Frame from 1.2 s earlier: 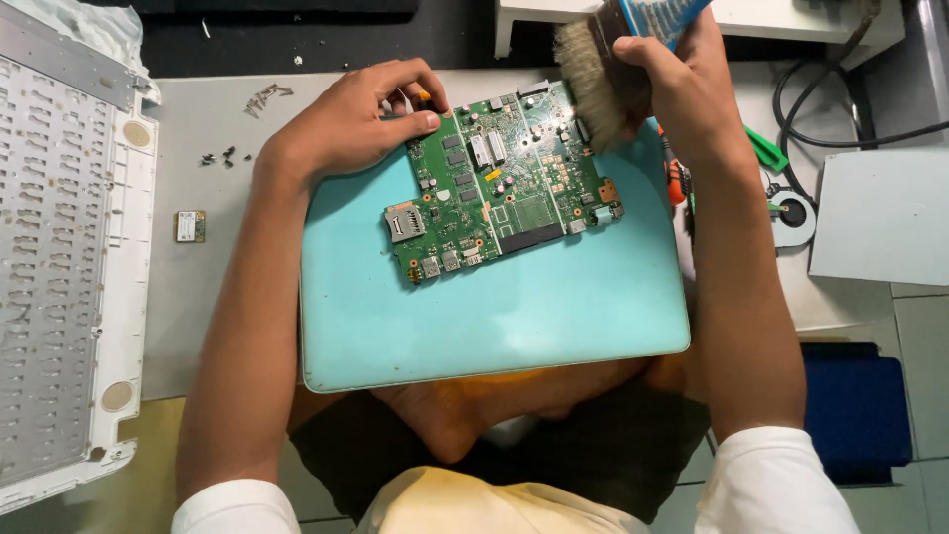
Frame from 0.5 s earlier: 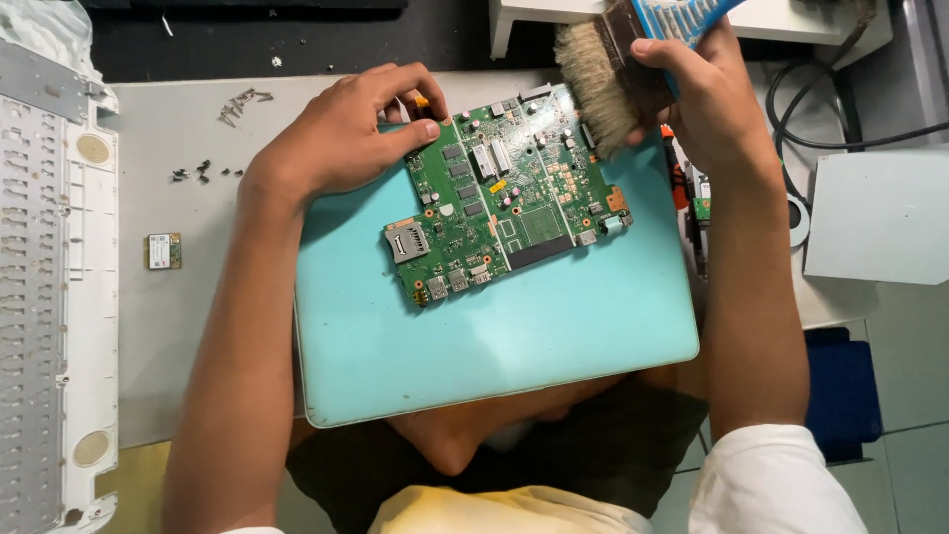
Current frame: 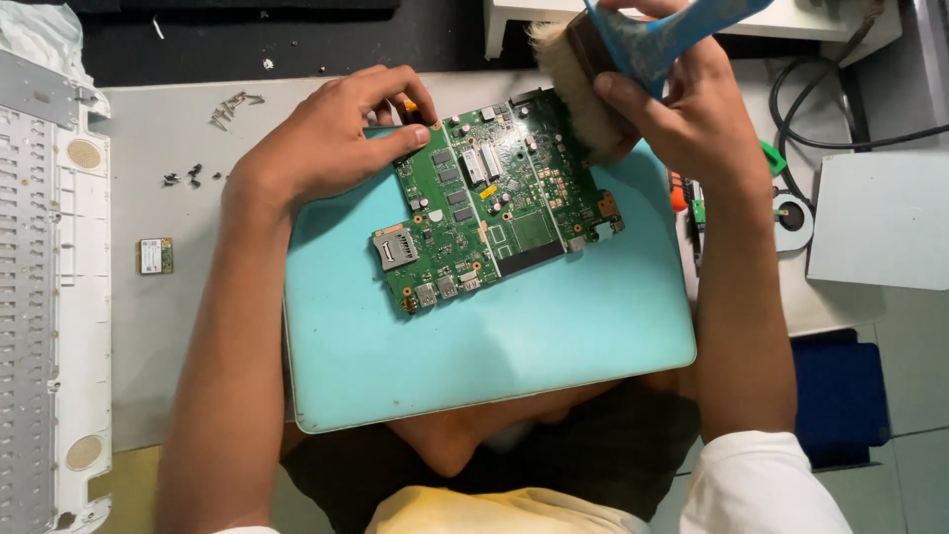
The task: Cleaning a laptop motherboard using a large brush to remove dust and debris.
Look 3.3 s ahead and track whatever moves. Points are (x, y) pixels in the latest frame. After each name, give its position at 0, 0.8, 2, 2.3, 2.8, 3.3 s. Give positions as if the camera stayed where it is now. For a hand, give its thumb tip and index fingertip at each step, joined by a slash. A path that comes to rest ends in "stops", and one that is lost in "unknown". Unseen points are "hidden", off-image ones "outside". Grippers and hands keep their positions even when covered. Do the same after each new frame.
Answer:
right hand: (604, 75)/(608, 11) (609, 62)/(635, 50) (608, 67)/(628, 51) (602, 69)/(626, 56) (598, 73)/(624, 64) (600, 66)/(620, 46)

